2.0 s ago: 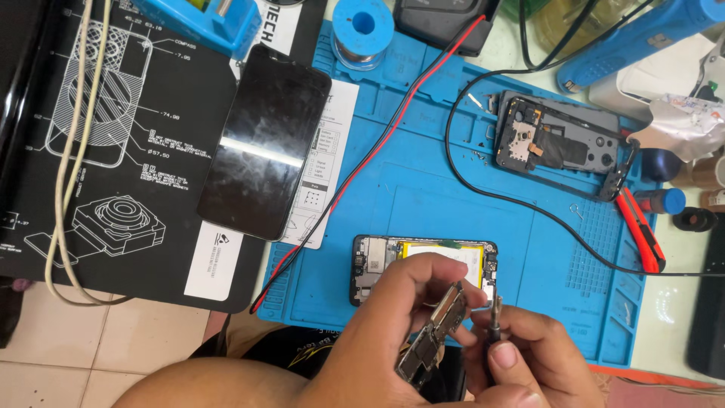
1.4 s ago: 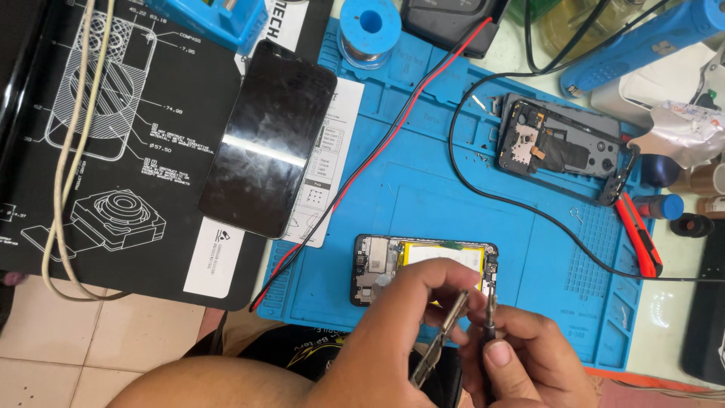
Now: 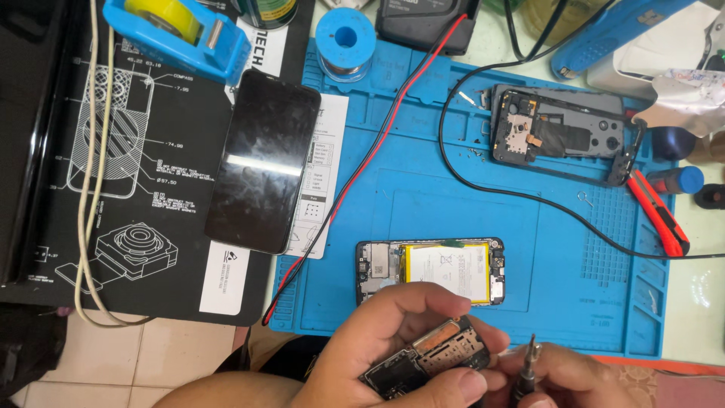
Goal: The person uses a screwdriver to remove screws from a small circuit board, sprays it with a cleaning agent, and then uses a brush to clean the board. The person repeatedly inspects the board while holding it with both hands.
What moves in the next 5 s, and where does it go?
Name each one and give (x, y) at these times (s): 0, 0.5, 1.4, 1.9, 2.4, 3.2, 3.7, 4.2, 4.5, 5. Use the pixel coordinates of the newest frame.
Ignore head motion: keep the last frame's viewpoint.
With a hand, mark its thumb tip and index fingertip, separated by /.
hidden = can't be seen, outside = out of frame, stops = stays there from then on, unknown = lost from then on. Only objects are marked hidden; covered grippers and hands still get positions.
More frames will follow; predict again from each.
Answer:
small phone circuit board: (426, 358) (462, 364) (466, 367) (427, 343) (424, 342) (446, 350) (459, 361) (451, 336) (441, 337) (432, 339)
precision screwdriver: (526, 376) (541, 372) (540, 368) (483, 343) (477, 342) (497, 368) (500, 375) (506, 354) (496, 352) (487, 347)
left hand: (468, 366)/(463, 310) (508, 379)/(492, 315) (411, 307)/(489, 311) (386, 295)/(444, 276) (377, 287)/(444, 276) (397, 290)/(482, 300) (438, 314)/(509, 306) (507, 354)/(509, 302) (498, 352)/(503, 297) (488, 350)/(495, 291)
right hand: (521, 392)/(505, 376) (556, 392)/(543, 355) (547, 385)/(539, 359) (491, 362)/(480, 339) (489, 364)/(479, 340) (502, 378)/(502, 359) (507, 382)/(505, 361) (519, 376)/(499, 343) (515, 371)/(490, 343) (502, 370)/(486, 343)

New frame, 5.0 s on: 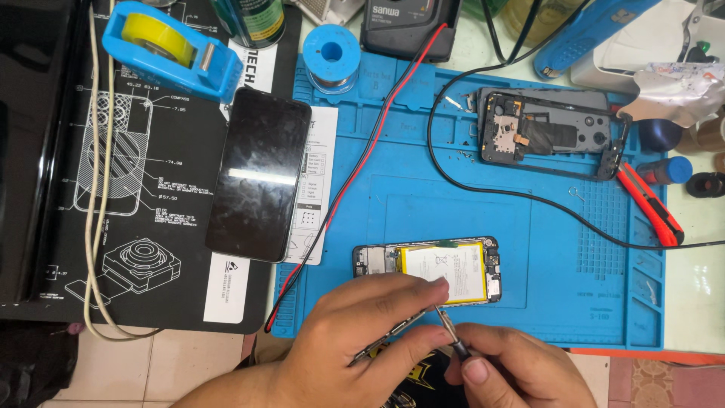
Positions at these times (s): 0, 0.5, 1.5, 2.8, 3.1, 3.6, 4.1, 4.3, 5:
small phone circuit board: (390, 337) (386, 333) (372, 291) (431, 334) (443, 353) (450, 370) (441, 372) (437, 372) (430, 362)
precision screwdriver: (459, 346) (453, 345) (445, 319) (609, 301) (549, 345) hidden hidden hidden hidden
left hand: (441, 344)/(442, 290) (432, 338)/(437, 287) (423, 309)/(411, 249) (463, 340)/(460, 311) (475, 364)/(476, 331) (486, 390)/(486, 354) (473, 391)/(474, 360) (471, 391)/(472, 363) (463, 375)/(464, 354)
right hand: (472, 366)/(459, 342) (467, 363)/(453, 338) (453, 338)/(451, 311) (635, 313)/(620, 292) (563, 365)/(539, 331) (553, 395)/(512, 359) (539, 401)/(503, 360) (530, 397)/(496, 359) (520, 383)/(489, 344)

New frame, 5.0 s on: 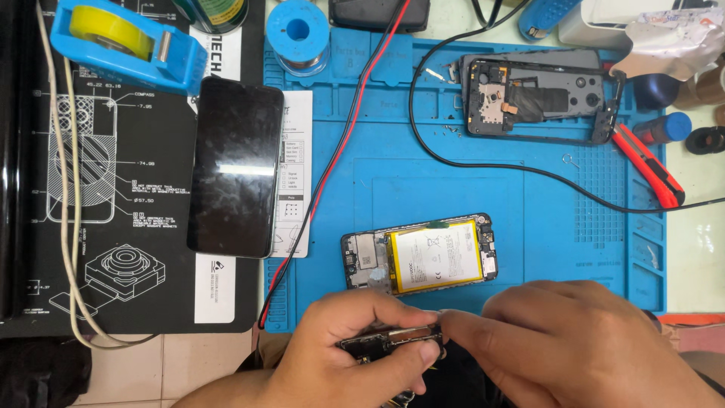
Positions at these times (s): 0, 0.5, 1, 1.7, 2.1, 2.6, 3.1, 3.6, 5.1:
small phone circuit board: (391, 342) (385, 336) (395, 339) (424, 329) (437, 317) (415, 323) (408, 326) (397, 321) (312, 294)
precision screwdriver: hidden hidden hidden (475, 328) (474, 331) (461, 330) (454, 333) (446, 327) (588, 255)
left hand: (425, 354)/(428, 331) (420, 347)/(424, 326) (431, 349)/(435, 327) (458, 329)/(451, 300) (476, 326)/(479, 282) (457, 323)/(456, 289) (453, 325)/(449, 297) (438, 316)/(436, 294) (240, 232)/(353, 226)
right hand: (489, 357)/(452, 318) (477, 351)/(446, 314) (487, 353)/(456, 316) (498, 354)/(482, 321) (496, 343)/(471, 326) (475, 341)/(458, 327) (465, 345)/(446, 328) (452, 334)/(450, 309) (559, 245)/(564, 232)

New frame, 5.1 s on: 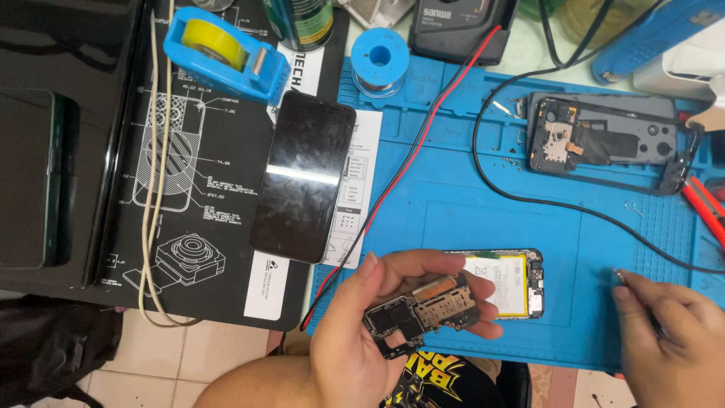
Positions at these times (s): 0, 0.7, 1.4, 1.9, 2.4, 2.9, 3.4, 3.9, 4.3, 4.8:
small phone circuit board: (420, 315) (461, 299) (376, 283) (395, 281) (375, 312) (372, 319) (372, 318) (371, 319) (370, 319) (368, 325)
precision screwdriver: (646, 308) (635, 296) (610, 267) stops
green spray can with red straw: (299, 19) (299, 19) (299, 19) (299, 19) outside (584, 329) (570, 317) (583, 326) (584, 330) (580, 334)
left hand: (365, 255)/(456, 263) (387, 234)/(503, 241) (331, 244)/(393, 250) (349, 245)/(413, 246) (321, 260)/(406, 275) (316, 265)/(408, 283) (319, 264)/(409, 285) (322, 264)/(410, 286) (322, 266)/(410, 287) (315, 265)/(406, 293)
right hand: (619, 296)/(625, 284) (618, 285)/(628, 277) (721, 246)/(716, 237) unknown

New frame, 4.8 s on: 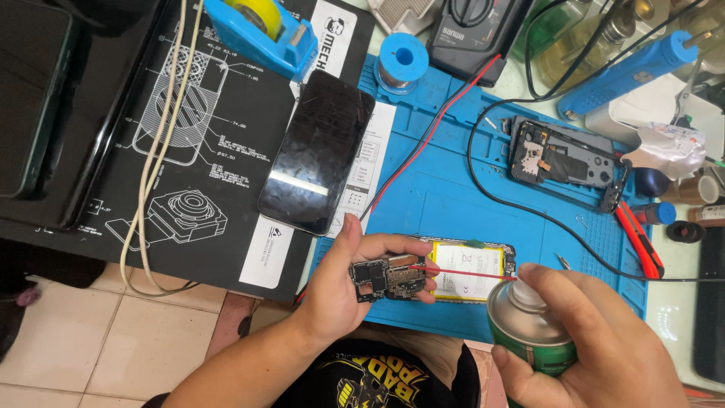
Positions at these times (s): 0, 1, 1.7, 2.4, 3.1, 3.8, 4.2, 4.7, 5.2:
green spray can with red straw: (531, 333) (513, 331) (531, 331) (521, 331) (542, 336) (519, 334) (515, 338) (574, 358) outside
left hand: (343, 216)/(424, 251) (339, 211)/(426, 249) (338, 210)/(426, 247) (340, 210)/(427, 246) (342, 210)/(431, 247) (343, 209)/(429, 246) (342, 207)/(427, 241) (335, 210)/(422, 240) (339, 214)/(413, 235)
right hand: (504, 350)/(530, 270) (483, 347)/(505, 270) (503, 347)/(530, 265) (493, 348)/(516, 269) (512, 348)/(541, 266) (495, 349)/(516, 270) (490, 355)/(509, 275) (563, 359)/(594, 284) outside

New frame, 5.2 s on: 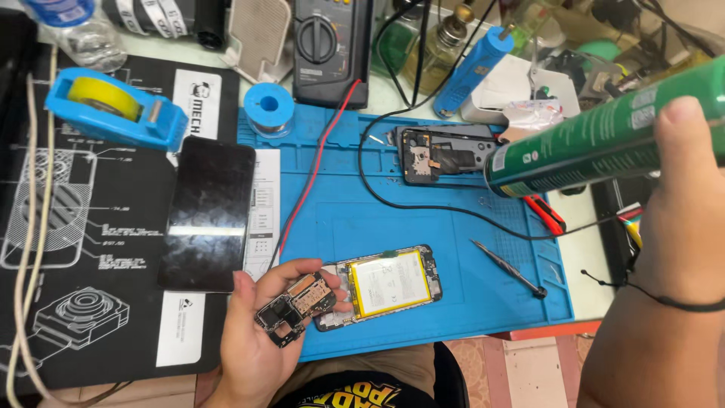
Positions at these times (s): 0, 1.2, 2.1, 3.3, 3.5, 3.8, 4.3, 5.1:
small phone circuit board: (296, 308) (296, 305) (309, 309) (311, 313) (311, 313) (314, 314) (315, 311) (312, 306)
precision screwdriver: (509, 269) (509, 269) (468, 260) (397, 293) (397, 295) (397, 295) (399, 291) hidden
green spray can with red straw: (617, 136) (668, 253) (582, 254) hidden hidden hidden hidden hidden
left hand: (235, 271)/(320, 266) (313, 300)/(315, 269) (333, 310)/(336, 282) (338, 318)/(344, 296) (339, 318)/(345, 297) (340, 318)/(346, 298) (341, 317)/(346, 296) (334, 298)/(330, 281)
right hand: (675, 124)/(674, 94) (703, 248)/(708, 237) (464, 276)/(467, 265) (382, 311)/(358, 291) (380, 310)/(360, 293) (383, 313)/(359, 295) (382, 314)/(357, 289) (360, 305)/(341, 271)

